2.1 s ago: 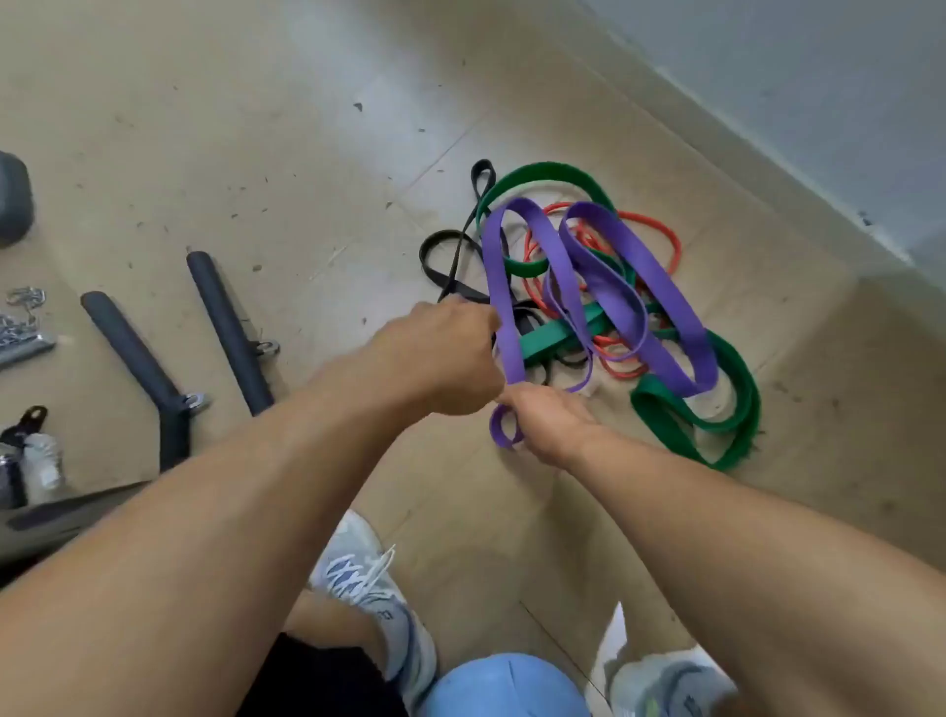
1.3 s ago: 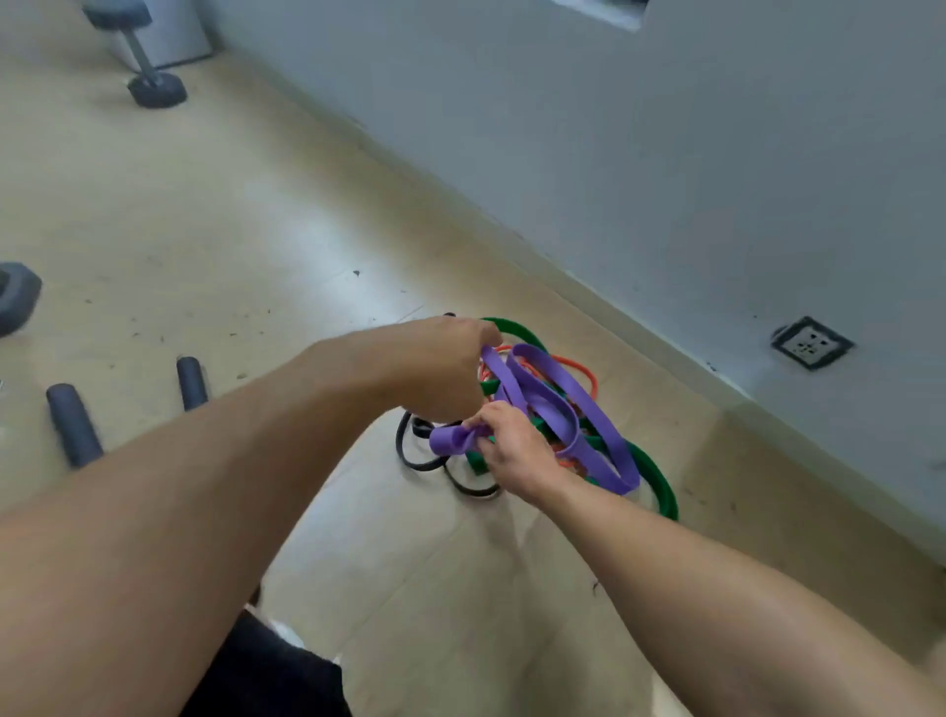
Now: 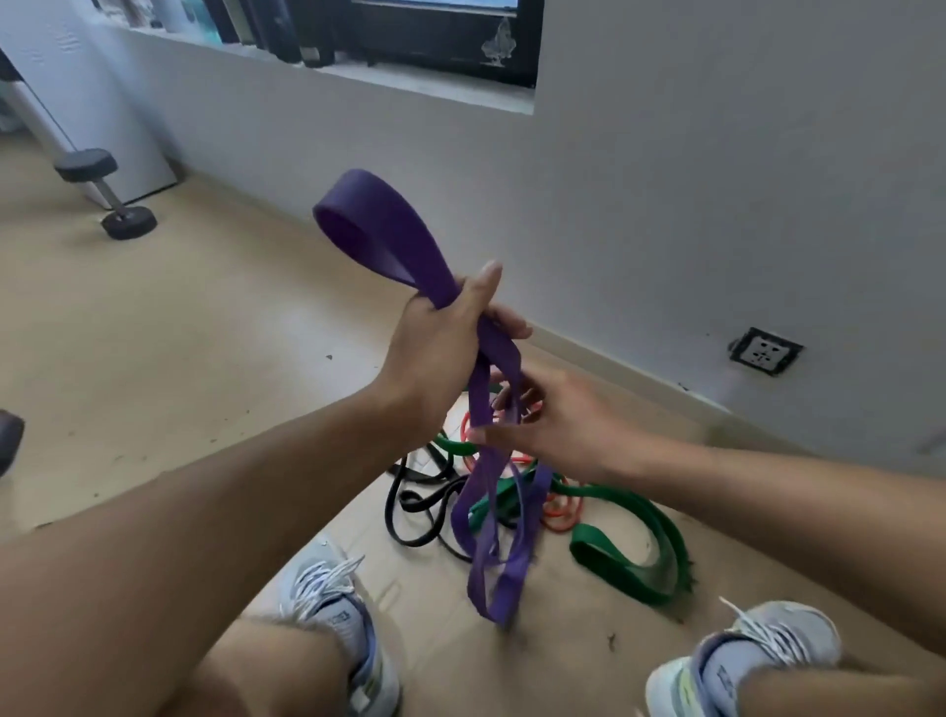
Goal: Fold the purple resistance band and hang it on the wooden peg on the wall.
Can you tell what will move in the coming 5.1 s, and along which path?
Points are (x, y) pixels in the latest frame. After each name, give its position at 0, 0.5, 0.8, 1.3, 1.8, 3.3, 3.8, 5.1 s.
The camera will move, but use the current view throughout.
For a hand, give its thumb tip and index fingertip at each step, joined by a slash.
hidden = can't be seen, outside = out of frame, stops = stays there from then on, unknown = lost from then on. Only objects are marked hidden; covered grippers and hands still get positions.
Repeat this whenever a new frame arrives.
purple resistance band: (485, 387) (468, 371) (480, 381) (523, 402) (474, 421) (508, 352) (491, 269) (513, 325)
left hand: (492, 270)/(504, 311) (417, 206)/(440, 251) (393, 321)/(405, 385) (565, 424)/(534, 365) (502, 441)/(477, 413) (527, 375)/(516, 338) (504, 271)/(484, 249) (499, 265)/(479, 245)
right hand: (465, 429)/(478, 397) (444, 468)/(467, 447) (500, 410)/(516, 376) (505, 416)/(537, 358) (484, 494)/(481, 395) (530, 419)/(534, 390) (532, 365)/(521, 308) (538, 465)/(525, 459)

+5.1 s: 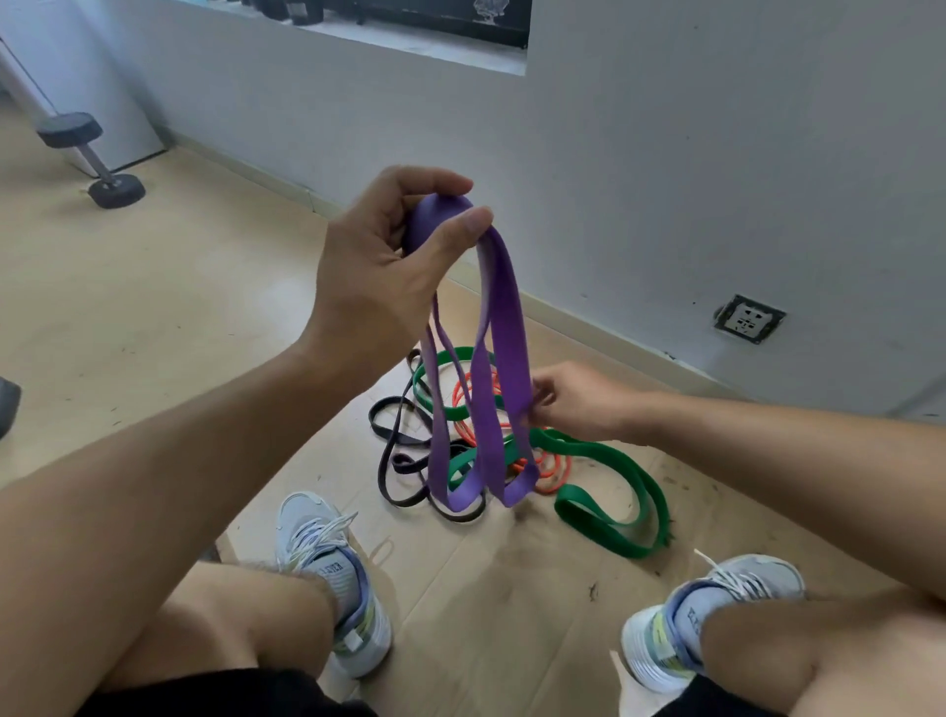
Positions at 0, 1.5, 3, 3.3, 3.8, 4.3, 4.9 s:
purple resistance band: (495, 281) (404, 321) (485, 309) (476, 278) (481, 262) (506, 351) (451, 340)
left hand: (476, 213)/(459, 195) (341, 211)/(324, 209) (490, 282)/(477, 258) (502, 309)/(476, 237) (511, 297)/(488, 222) (548, 260)/(511, 201) (344, 250)/(333, 219)
right hand: (521, 421)/(509, 415) (630, 389)/(621, 401) (488, 378)/(489, 354) (500, 370)/(502, 343) (468, 409)/(473, 381) (436, 449)/(440, 409) (501, 413)/(503, 388)

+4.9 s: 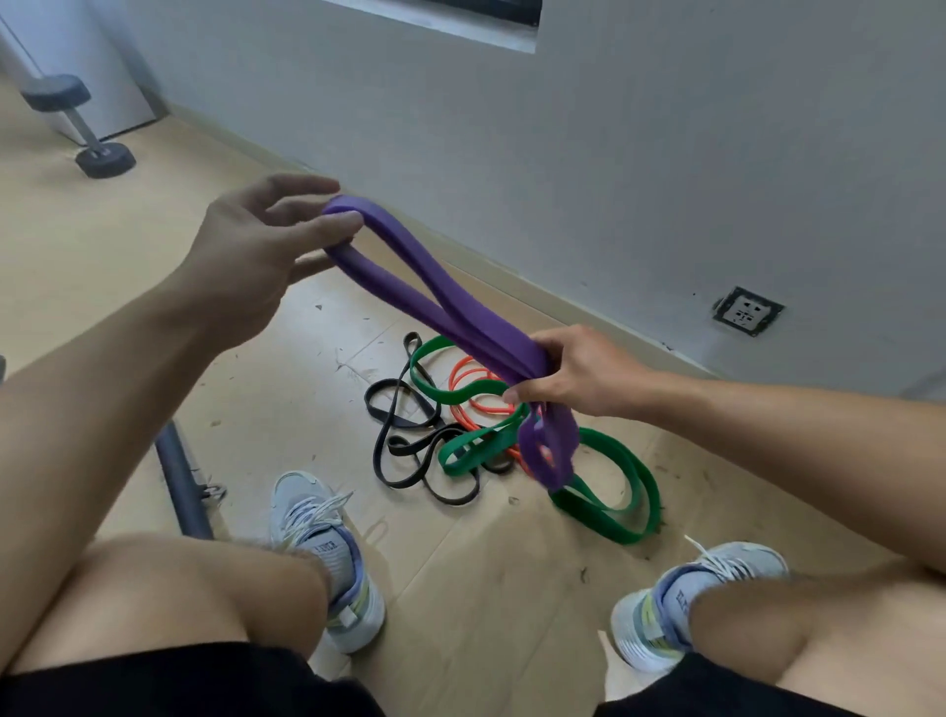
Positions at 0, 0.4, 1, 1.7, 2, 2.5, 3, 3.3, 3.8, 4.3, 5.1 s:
purple resistance band: (458, 318) (520, 309) (498, 349) (500, 359) (503, 355) (501, 371) (505, 374) (504, 370) (503, 371) (505, 368) (453, 337)
left hand: (356, 218)/(343, 187) (520, 218)/(484, 147) (554, 224)/(523, 168) (540, 235)/(507, 183) (538, 250)/(505, 195) (536, 260)/(508, 205) (547, 260)/(514, 207) (552, 267)/(520, 215) (563, 272)/(526, 221) (561, 272)/(527, 221) (326, 170)/(306, 163)
right hand: (504, 394)/(507, 370) (495, 412)/(501, 386) (429, 466)/(432, 435) (443, 472)/(447, 432) (453, 478)/(452, 445) (468, 487)/(473, 464) (483, 488)/(462, 465) (491, 480)/(461, 466) (499, 474)/(452, 462) (466, 493)/(443, 441) (486, 408)/(478, 380)

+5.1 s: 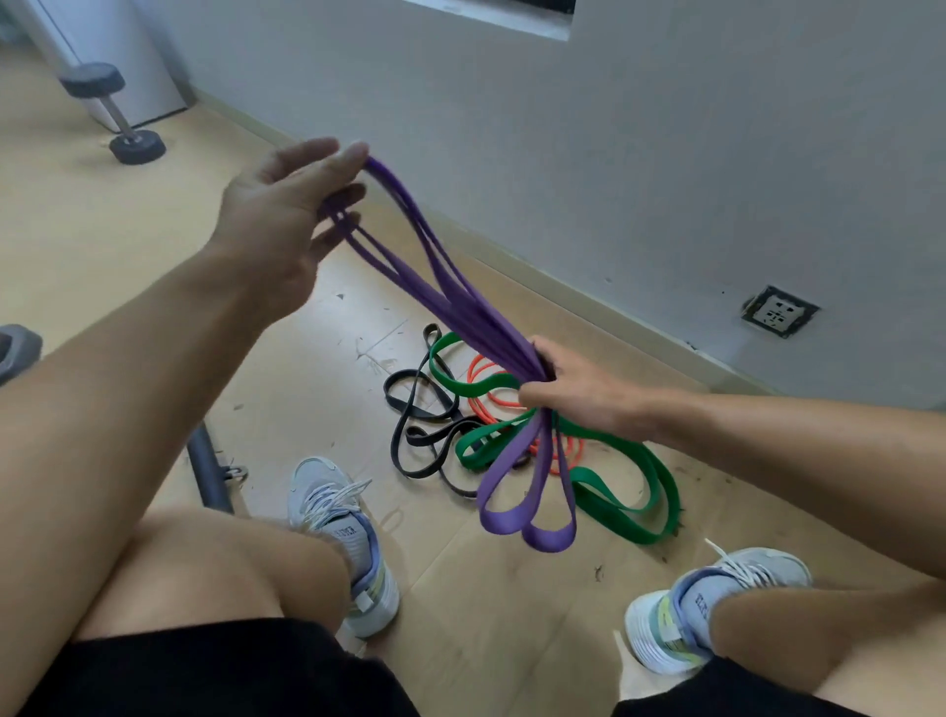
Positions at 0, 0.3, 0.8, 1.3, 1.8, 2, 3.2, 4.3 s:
purple resistance band: (480, 328) (485, 354) (512, 390) (510, 327) (506, 313) (500, 327) (558, 404) (507, 378)
left hand: (362, 156)/(342, 149) (362, 298)/(346, 268) (532, 421)/(537, 333) (499, 335)/(525, 270) (507, 345)/(506, 298) (524, 331)/(520, 288) (567, 408)/(565, 372) (541, 360)/(539, 356)
right hand: (511, 401)/(502, 373) (538, 381)/(535, 348) (531, 391)/(543, 329) (527, 402)/(522, 374) (524, 407)/(523, 366) (511, 410)/(517, 367) (583, 394)/(562, 320) (546, 317)/(533, 294)

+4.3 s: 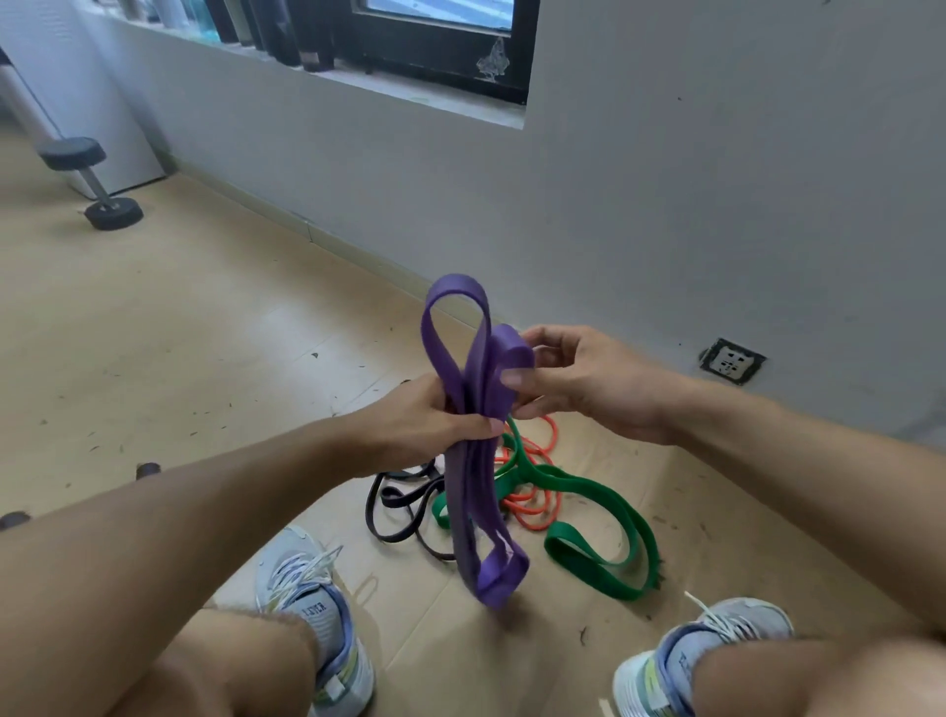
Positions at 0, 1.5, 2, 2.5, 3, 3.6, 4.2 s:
purple resistance band: (476, 444) (467, 451) (480, 435) (491, 466) (494, 470) (510, 346) (479, 454)
left hand: (507, 425)/(506, 420) (532, 430)/(520, 393) (527, 432)/(518, 395) (543, 452)/(520, 425) (553, 449)/(530, 423) (490, 402)/(488, 381) (496, 442)/(498, 420)
right hand: (509, 386)/(498, 362) (467, 363)/(466, 332) (468, 354)/(464, 315) (448, 388)/(464, 354) (470, 371)/(479, 345) (671, 223)/(660, 205) (506, 468)/(526, 406)

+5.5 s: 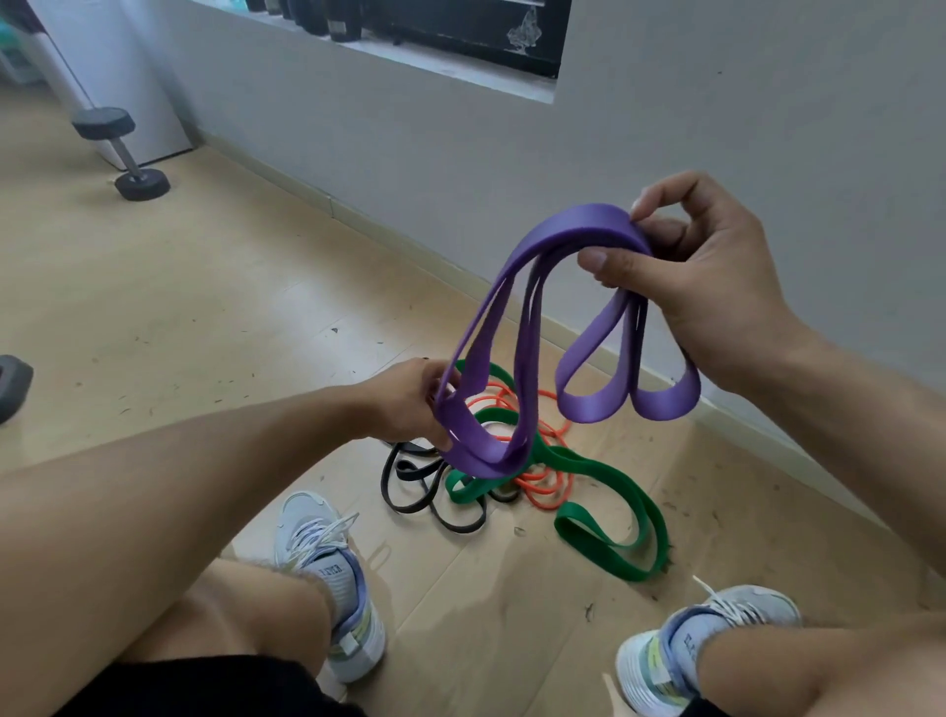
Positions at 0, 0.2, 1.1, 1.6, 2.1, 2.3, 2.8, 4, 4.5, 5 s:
purple resistance band: (554, 259) (556, 258) (546, 279) (575, 248) (587, 257) (605, 254) (597, 242) (592, 372) outside hidden
left hand: (446, 452)/(465, 398) (442, 446)/(457, 399) (481, 444)/(500, 400) (496, 442)/(508, 399) (485, 442)/(502, 404) (467, 402)/(482, 382) (509, 438)/(486, 425) (587, 373)/(590, 349) outside unknown
right hand: (583, 256)/(638, 214) (588, 256)/(645, 214) (584, 266)/(630, 218) (607, 237)/(670, 194) (623, 229)/(686, 191) (651, 229)/(705, 196) (648, 209)/(697, 140) (610, 369)/(609, 333) outside unknown

